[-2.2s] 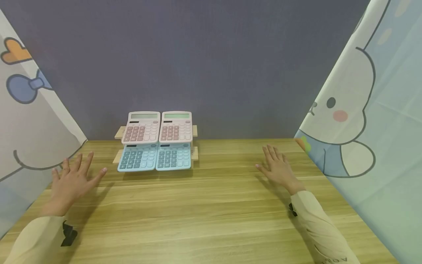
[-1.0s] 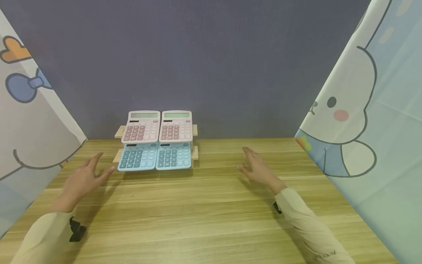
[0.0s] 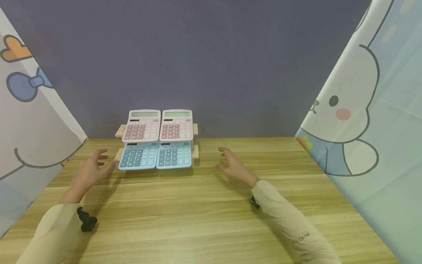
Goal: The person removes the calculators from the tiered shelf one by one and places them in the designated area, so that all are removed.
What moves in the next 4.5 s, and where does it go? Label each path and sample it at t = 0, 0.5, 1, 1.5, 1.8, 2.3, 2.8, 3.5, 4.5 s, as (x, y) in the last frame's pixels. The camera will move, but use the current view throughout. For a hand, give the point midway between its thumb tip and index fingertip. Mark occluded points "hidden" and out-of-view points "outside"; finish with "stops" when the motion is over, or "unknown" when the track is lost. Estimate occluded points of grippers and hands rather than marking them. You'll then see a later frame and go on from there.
left hand: (105, 156) (106, 155) (108, 153) (108, 153) (110, 153) (111, 154) stops
right hand: (216, 157) (209, 155) (202, 154) (197, 153) stops

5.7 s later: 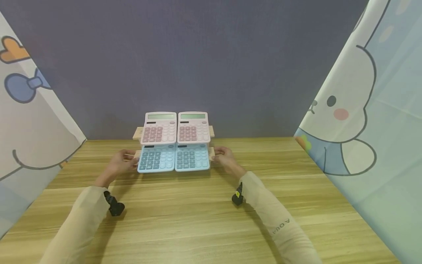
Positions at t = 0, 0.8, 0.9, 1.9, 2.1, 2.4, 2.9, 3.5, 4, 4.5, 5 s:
right hand: (212, 156) (212, 156) (212, 156) (212, 155) (212, 155) (212, 155) (212, 155) (213, 154) (215, 152) (217, 145) (212, 140)

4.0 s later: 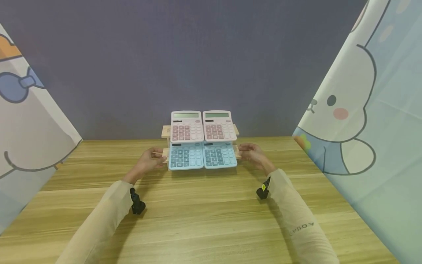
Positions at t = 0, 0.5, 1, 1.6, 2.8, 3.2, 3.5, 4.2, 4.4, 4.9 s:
pink calculator: (219, 126) (219, 126) (219, 126) (219, 126) (219, 126) (219, 125) (220, 125) (223, 124) (225, 124) (231, 125)
right hand: (241, 150) (244, 143) (240, 138) (237, 137) (235, 136) (235, 135) (236, 135) (240, 134) (242, 134) (249, 135)

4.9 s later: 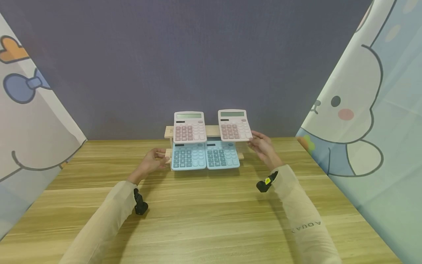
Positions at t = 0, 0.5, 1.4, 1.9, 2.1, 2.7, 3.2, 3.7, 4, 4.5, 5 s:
pink calculator: (234, 125) (243, 125) (255, 128) (258, 134) (258, 137) (256, 144) (255, 147) stops
right hand: (252, 136) (260, 136) (273, 139) (274, 144) (273, 147) (274, 154) (273, 157) stops

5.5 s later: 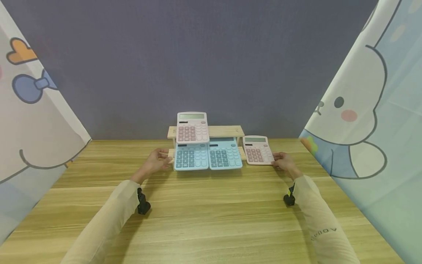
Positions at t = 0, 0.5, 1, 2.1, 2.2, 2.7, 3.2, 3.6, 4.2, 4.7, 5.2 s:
right hand: (274, 161) (277, 160) (277, 156) (255, 153) (252, 152) (238, 149) (225, 146) (216, 144) (208, 139) stops

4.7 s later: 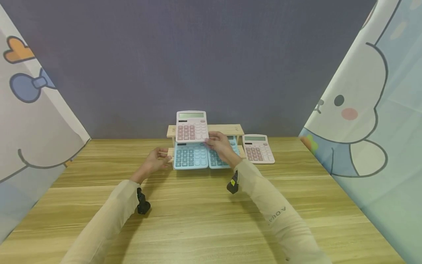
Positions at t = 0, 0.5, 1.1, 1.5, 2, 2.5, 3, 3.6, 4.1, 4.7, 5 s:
pink calculator: (192, 126) (192, 126) (192, 126) (192, 126) (193, 126) (195, 126) (203, 126) (213, 127) (224, 128) (234, 129) (241, 130)
right hand: (205, 137) (205, 136) (205, 136) (205, 136) (206, 136) (209, 137) (217, 137) (228, 138) (239, 139) (251, 141) (257, 142)

